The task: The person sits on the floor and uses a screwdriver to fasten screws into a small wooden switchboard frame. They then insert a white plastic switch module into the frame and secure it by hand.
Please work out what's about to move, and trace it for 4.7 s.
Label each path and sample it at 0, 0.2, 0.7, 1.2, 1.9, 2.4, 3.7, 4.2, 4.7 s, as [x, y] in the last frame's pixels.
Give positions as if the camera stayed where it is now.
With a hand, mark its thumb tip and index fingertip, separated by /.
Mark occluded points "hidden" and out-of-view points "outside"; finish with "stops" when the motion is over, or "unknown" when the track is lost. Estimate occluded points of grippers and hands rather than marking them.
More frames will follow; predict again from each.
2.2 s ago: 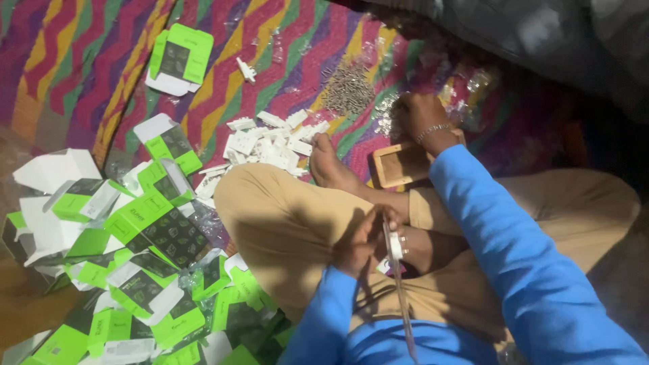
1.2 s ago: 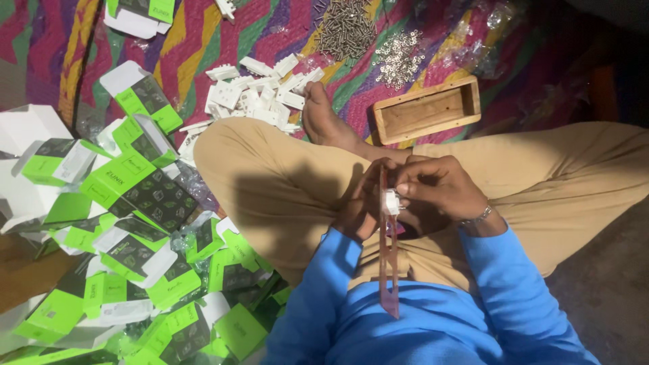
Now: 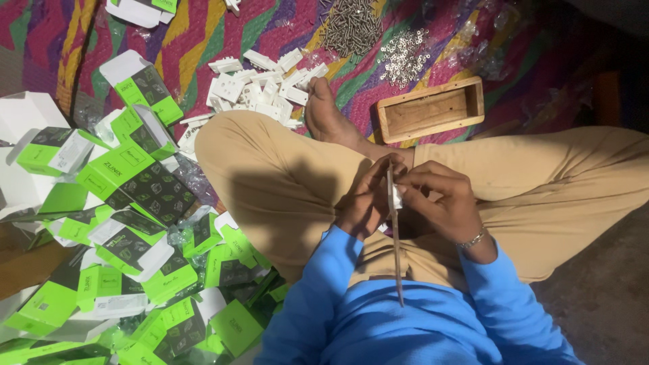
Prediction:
red-brown switchboard plate with white socket: [396, 233] [398, 234] [403, 239] [407, 244] [410, 254] [414, 256] [411, 258] [424, 250] [453, 225]
left hand: [390, 181]/[398, 158] [391, 185]/[399, 161] [393, 191]/[403, 168] [391, 195]/[405, 172] [391, 200]/[410, 177] [398, 204]/[415, 180] [391, 202]/[405, 179] [397, 201]/[403, 177] [414, 208]/[404, 168]
right hand: [404, 190]/[402, 180] [407, 188]/[406, 182] [409, 191]/[409, 189] [412, 200]/[409, 189] [416, 199]/[413, 193] [420, 200]/[416, 201] [415, 201]/[413, 204] [414, 191]/[411, 195] [404, 195]/[401, 190]

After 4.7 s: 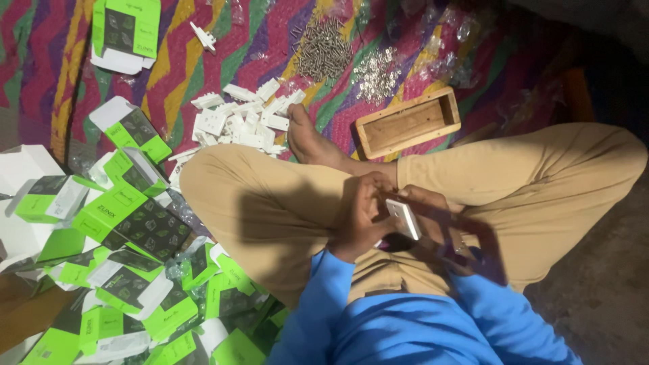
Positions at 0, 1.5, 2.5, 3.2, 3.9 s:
red-brown switchboard plate with white socket: [444, 233] [326, 112] [344, 112] [325, 134] [318, 127]
left hand: [404, 221]/[390, 182] [352, 151]/[348, 143] [364, 157]/[354, 139] [341, 173]/[329, 127] [340, 161]/[329, 126]
right hand: [393, 207]/[391, 203] [393, 147]/[393, 137] [375, 152]/[374, 141] [363, 76]/[361, 76] [349, 160]/[348, 156]

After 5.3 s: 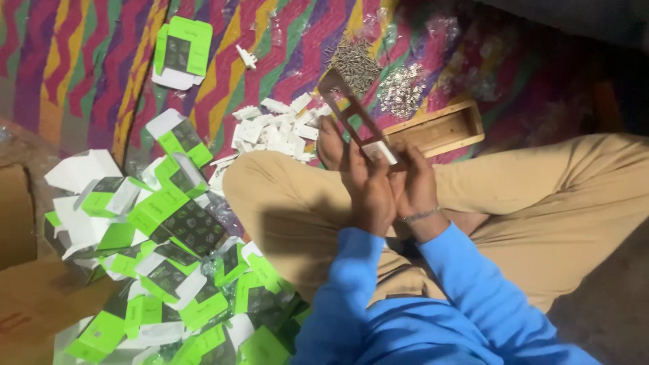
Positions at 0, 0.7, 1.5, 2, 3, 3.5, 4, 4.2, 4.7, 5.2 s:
red-brown switchboard plate with white socket: [358, 120] [283, 131] [342, 131] [359, 131] [361, 139] [363, 135] [366, 134] [371, 137] [381, 144] [380, 136]
left hand: [385, 158]/[366, 135] [305, 163]/[288, 126] [356, 161]/[348, 133] [350, 148]/[360, 132] [368, 149]/[364, 122] [370, 154]/[370, 133] [372, 162]/[372, 134] [374, 165]/[373, 138] [379, 167]/[382, 140] [380, 167]/[382, 140]
right hand: [410, 146]/[399, 146] [395, 114]/[400, 101] [383, 132]/[386, 131] [382, 159]/[379, 154] [376, 155]/[375, 151] [387, 157]/[385, 152] [388, 163]/[385, 155] [390, 167]/[388, 158] [397, 176]/[393, 165] [398, 168]/[398, 162]

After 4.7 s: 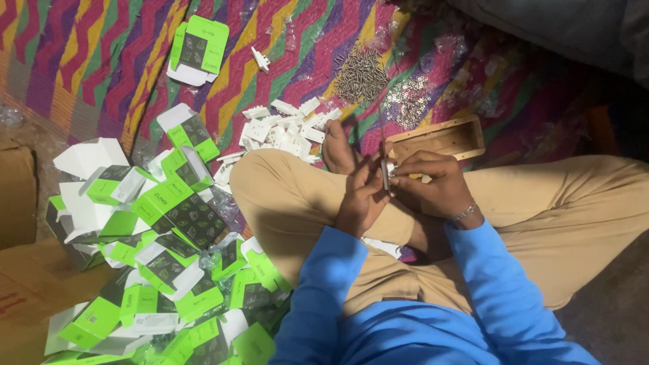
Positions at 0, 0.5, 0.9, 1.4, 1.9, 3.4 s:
red-brown switchboard plate with white socket: [384, 152] [384, 145] [378, 150] [379, 137] [360, 153] [383, 129]
left hand: [381, 175]/[385, 149] [382, 174]/[385, 149] [380, 173]/[383, 148] [385, 174]/[382, 142] [370, 172]/[370, 147] [373, 167]/[325, 130]
right hand: [398, 184]/[394, 173] [399, 177]/[399, 170] [393, 174]/[389, 163] [397, 159]/[393, 160] [384, 166]/[380, 163] [340, 111]/[339, 94]

